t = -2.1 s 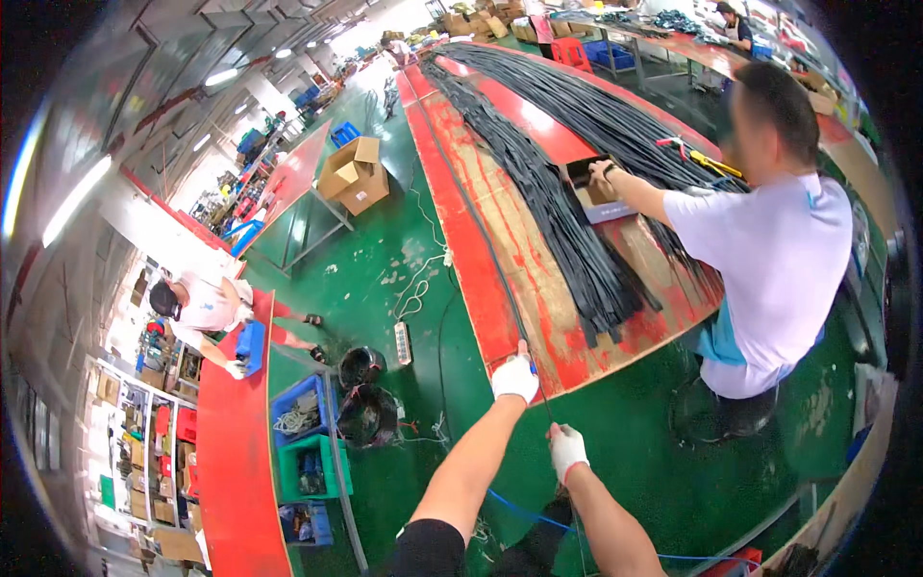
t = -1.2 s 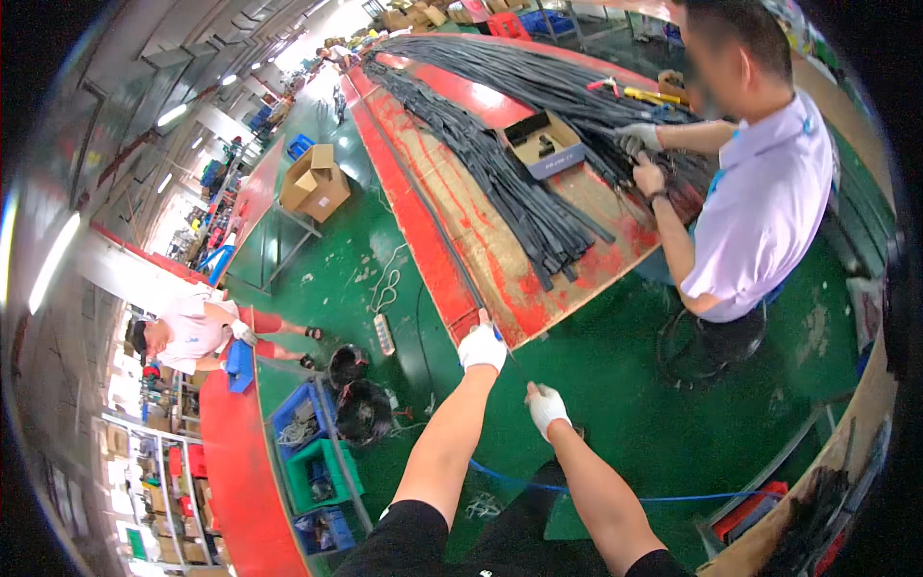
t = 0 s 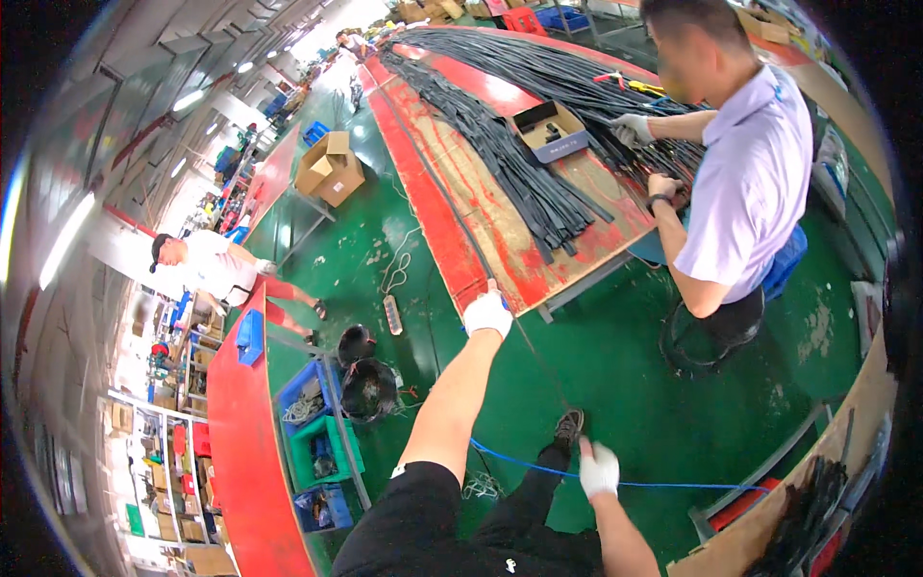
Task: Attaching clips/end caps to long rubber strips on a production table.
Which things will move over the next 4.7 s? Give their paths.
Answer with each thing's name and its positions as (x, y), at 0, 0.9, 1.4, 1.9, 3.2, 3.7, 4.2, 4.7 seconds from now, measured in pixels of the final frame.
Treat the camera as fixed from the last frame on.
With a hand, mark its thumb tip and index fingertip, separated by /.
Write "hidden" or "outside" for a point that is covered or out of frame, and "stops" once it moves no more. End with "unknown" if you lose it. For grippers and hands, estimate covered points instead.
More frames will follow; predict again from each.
blue air blow gun: (505, 304) (513, 330) (517, 328) (513, 332) (520, 340) (511, 332) stops
thin pull wire with green loop: (580, 433) (556, 408) (614, 516) (568, 429) (604, 519) (580, 427) (585, 465) (579, 472)
long black rubber sleeve: (433, 173) (438, 189) (436, 183) (440, 199) (460, 211) (456, 206) (463, 219) (462, 229)
left hand: (501, 306)/(488, 284) (505, 326)/(497, 306) (514, 326)/(503, 304) (506, 330)/(495, 305) (521, 346)/(503, 312) (511, 342)/(498, 305) (516, 353)/(500, 317) (508, 347)/(498, 310)
right hand: (584, 439)/(588, 456) (556, 414)/(561, 419) (618, 529)/(618, 529) (571, 431)/(570, 442) (615, 546)/(611, 554) (588, 438)/(587, 448) (603, 497)/(602, 505) (598, 506)/(599, 512)

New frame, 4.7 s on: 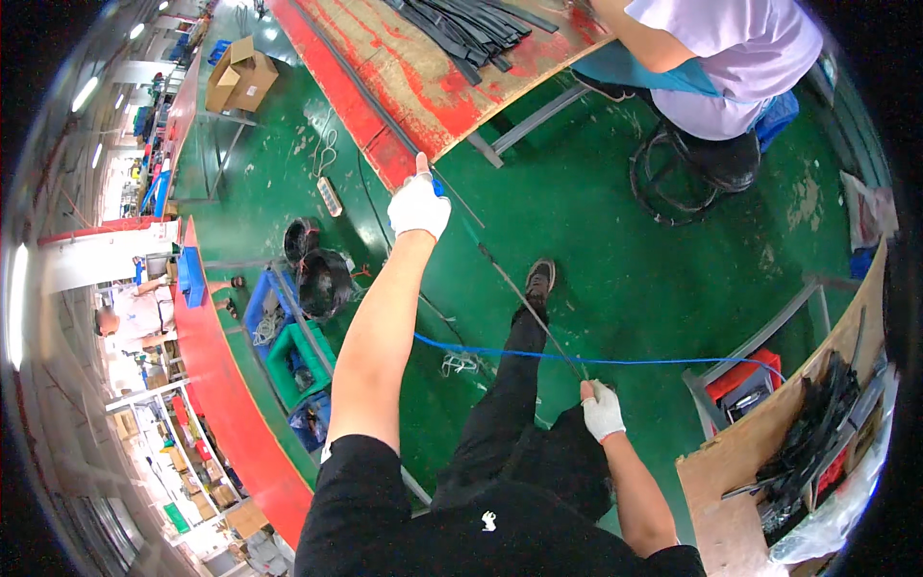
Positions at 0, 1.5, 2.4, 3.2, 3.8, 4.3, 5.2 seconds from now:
blue air blow gun: (437, 186) (427, 196) (426, 194) (424, 197) (426, 196) (428, 195) (418, 198)
thin pull wire with green loop: (555, 340) (490, 232) (501, 226) (458, 151) (508, 211) stops
long black rubber sleeve: (349, 72) (374, 109) (380, 114) (378, 113) (381, 117) (382, 116) (373, 104)
left hand: (437, 198)/(416, 156) (424, 214)/(421, 162) (425, 211)/(425, 160) (421, 212)/(423, 163) (427, 214)/(424, 161) (428, 212)/(426, 162) (418, 215)/(417, 161)
right hand: (584, 383)/(586, 388) (439, 183)/(449, 194) (446, 176)/(450, 190) (455, 153)/(463, 151) (443, 176)/(442, 172) (434, 179)/(443, 174) (496, 212)/(493, 212)

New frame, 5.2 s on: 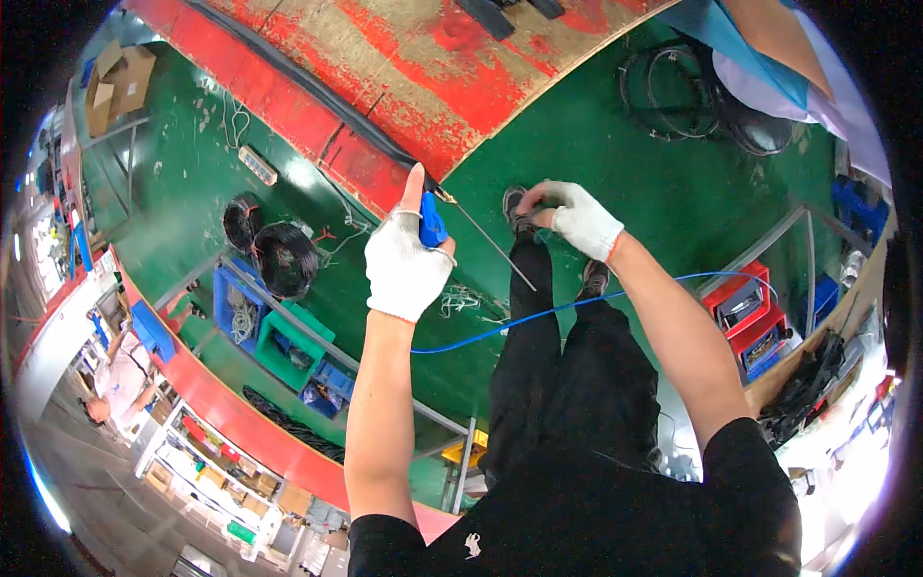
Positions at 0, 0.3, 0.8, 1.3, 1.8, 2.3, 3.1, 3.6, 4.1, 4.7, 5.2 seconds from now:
blue air blow gun: (431, 221) (431, 226) (433, 226) (439, 222) (437, 223) (441, 221) (439, 218) (440, 218) (452, 230) (620, 352) (551, 336)
thin pull wire with green loop: (548, 219) (551, 248) (552, 248) (506, 241) (483, 218) (488, 221) (506, 230) (509, 236) (522, 221) (607, 354) (557, 340)
long black rubber sleeve: (310, 84) (303, 72) (294, 72) (324, 87) (322, 85) (324, 86) (331, 89) (327, 89) (303, 97) (149, 80) (142, 35)
left hand: (434, 240)/(415, 164) (435, 243)/(416, 166) (440, 246)/(415, 172) (446, 235)/(410, 168) (445, 232)/(402, 176) (447, 227)/(400, 175) (447, 227)/(400, 176) (449, 227)/(400, 176) (461, 237)/(397, 195) (622, 370)/(624, 346) (553, 352)/(563, 316)
right hand: (535, 213)/(525, 207) (446, 189)/(452, 214) (443, 190)/(447, 208) (465, 204)/(465, 226) (433, 188)/(438, 203) (451, 191)/(450, 206) (485, 203)/(476, 221) (472, 217)/(472, 222) (497, 189)/(488, 192) (558, 355)/(518, 310) (450, 157)/(464, 179)

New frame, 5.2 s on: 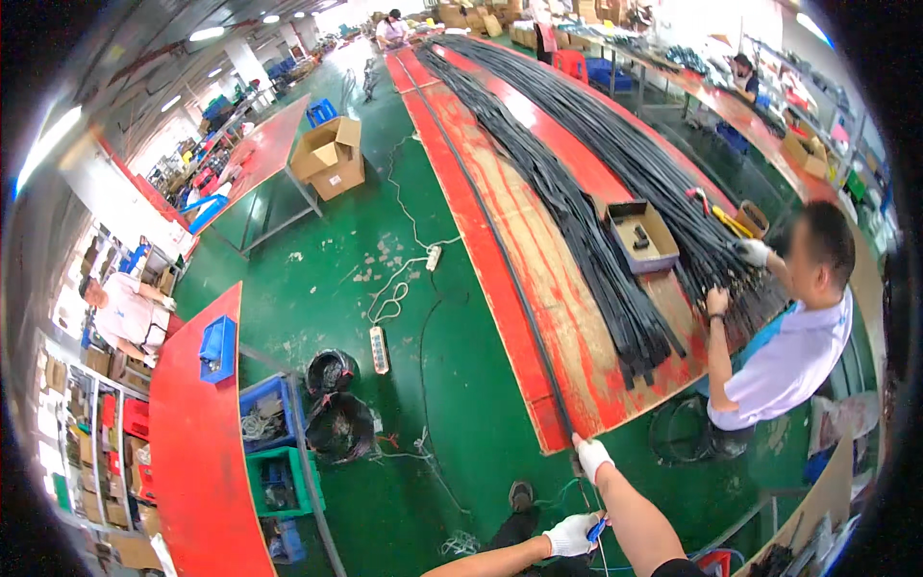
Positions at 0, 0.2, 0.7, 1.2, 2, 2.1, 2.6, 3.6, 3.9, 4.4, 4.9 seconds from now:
blue air blow gun: (596, 531) (604, 509) (612, 468) (630, 440) (626, 435) (627, 434) (638, 425) (639, 420) (639, 419) (645, 415) (650, 427)
thin pull wire with green loop: (598, 534) (602, 503) (610, 468) (631, 456) (628, 446) (630, 446) (640, 434) (647, 430) (647, 430) (655, 432) (657, 410)
long black rubber sleeve: (487, 224) (480, 194) (472, 178) (492, 192) (498, 194) (495, 190) (550, 162) (637, 167) (639, 170) (638, 161) hidden
left hand: (594, 540)/(606, 520) (602, 522)/(615, 502) (610, 483)/(620, 463) (629, 456)/(640, 433) (624, 450)/(636, 430) (624, 450)/(636, 431) (638, 438)/(648, 420) (641, 432)/(647, 412) (641, 431)/(647, 410) (649, 428)/(653, 407) (651, 437)/(658, 416)
right hand: (575, 432)/(571, 447) (597, 424)/(596, 432) (629, 403)/(632, 408) (636, 402)/(639, 405) (647, 392)/(649, 396) (650, 390)/(652, 395) (710, 330)/(708, 336) (703, 280)/(702, 292) (706, 277)/(709, 285) (715, 263)/(719, 272) (632, 356)/(625, 330)

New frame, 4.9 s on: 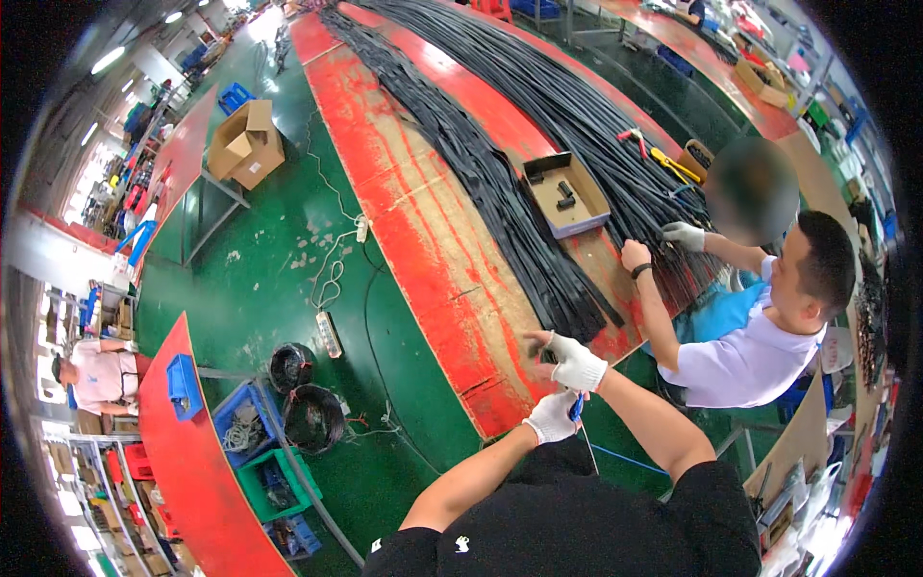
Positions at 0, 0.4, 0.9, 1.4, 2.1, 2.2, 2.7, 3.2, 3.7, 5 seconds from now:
blue air blow gun: (575, 410) (537, 409) (496, 327) (522, 296) (530, 294) (523, 298) (448, 333) (470, 347) (500, 352) (498, 379)
thin pull wire with green loop: (574, 404) (597, 396) (577, 316) (571, 326) (573, 333) (600, 379) (585, 405) (617, 447) (629, 450) (610, 435)
long flat black rubber sleeve: hidden hidden hidden (470, 191) (471, 170) (465, 167) (404, 168) (385, 192) (407, 196) (401, 229)
left hand: (577, 420)/(582, 398) (544, 411)/(544, 391) (507, 326)/(497, 310) (535, 297)/(520, 286) (545, 299)/(534, 278) (538, 302)/(526, 281) (464, 331)/(449, 318) (485, 353)/(472, 339) (512, 356)/(497, 341) (504, 374)/(493, 369)
right hand: (533, 365)/(523, 336) (558, 324)/(557, 333) (573, 317)/(578, 315) (561, 325)/(571, 318) (553, 332)/(557, 327) (549, 336)/(552, 332) (536, 346)/(538, 340) (588, 381)/(580, 373) (613, 403)/(605, 405) (597, 425)/(589, 424)

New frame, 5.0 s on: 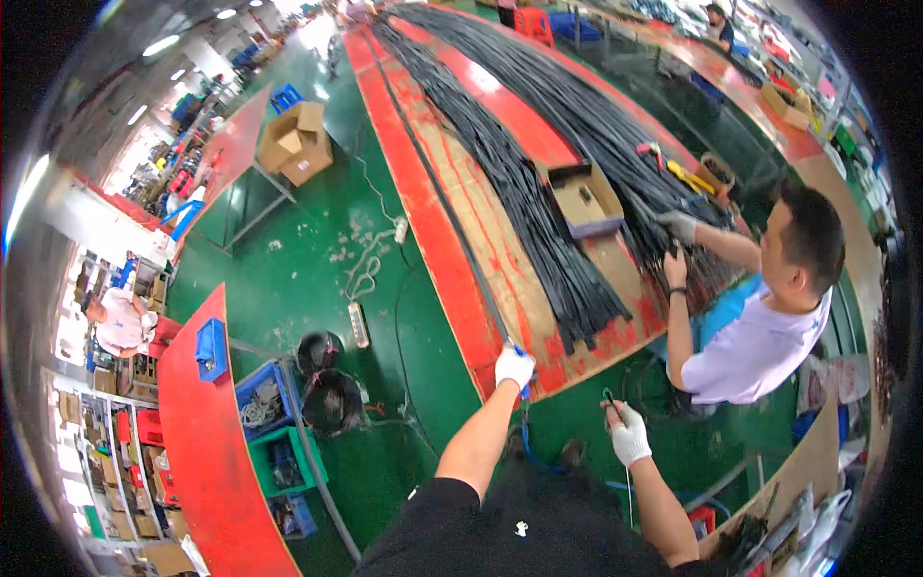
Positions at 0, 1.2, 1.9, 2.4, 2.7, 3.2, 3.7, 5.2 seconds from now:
blue air blow gun: (522, 361) (528, 397) (519, 391) (520, 385) (519, 385) (521, 389) stops
thin pull wire with green loop: (620, 421) (580, 440) (545, 433) (538, 420) (536, 416) stops
long flat black rubber sleeve: (450, 213) (505, 270) (519, 311) (528, 318) (528, 320) (530, 324) stops
left hand: (528, 356)/(519, 350) (535, 405)/(534, 379) (526, 401)/(526, 378) (525, 400)/(528, 377) (523, 397)/(529, 377) stops
right hand: (609, 408)/(601, 408) (575, 439)/(574, 435) (548, 440)/(545, 437) (542, 427)/(539, 426) (540, 423)/(537, 421) (542, 422)/(539, 419) (538, 420)/(534, 417) (537, 421)/(543, 411)

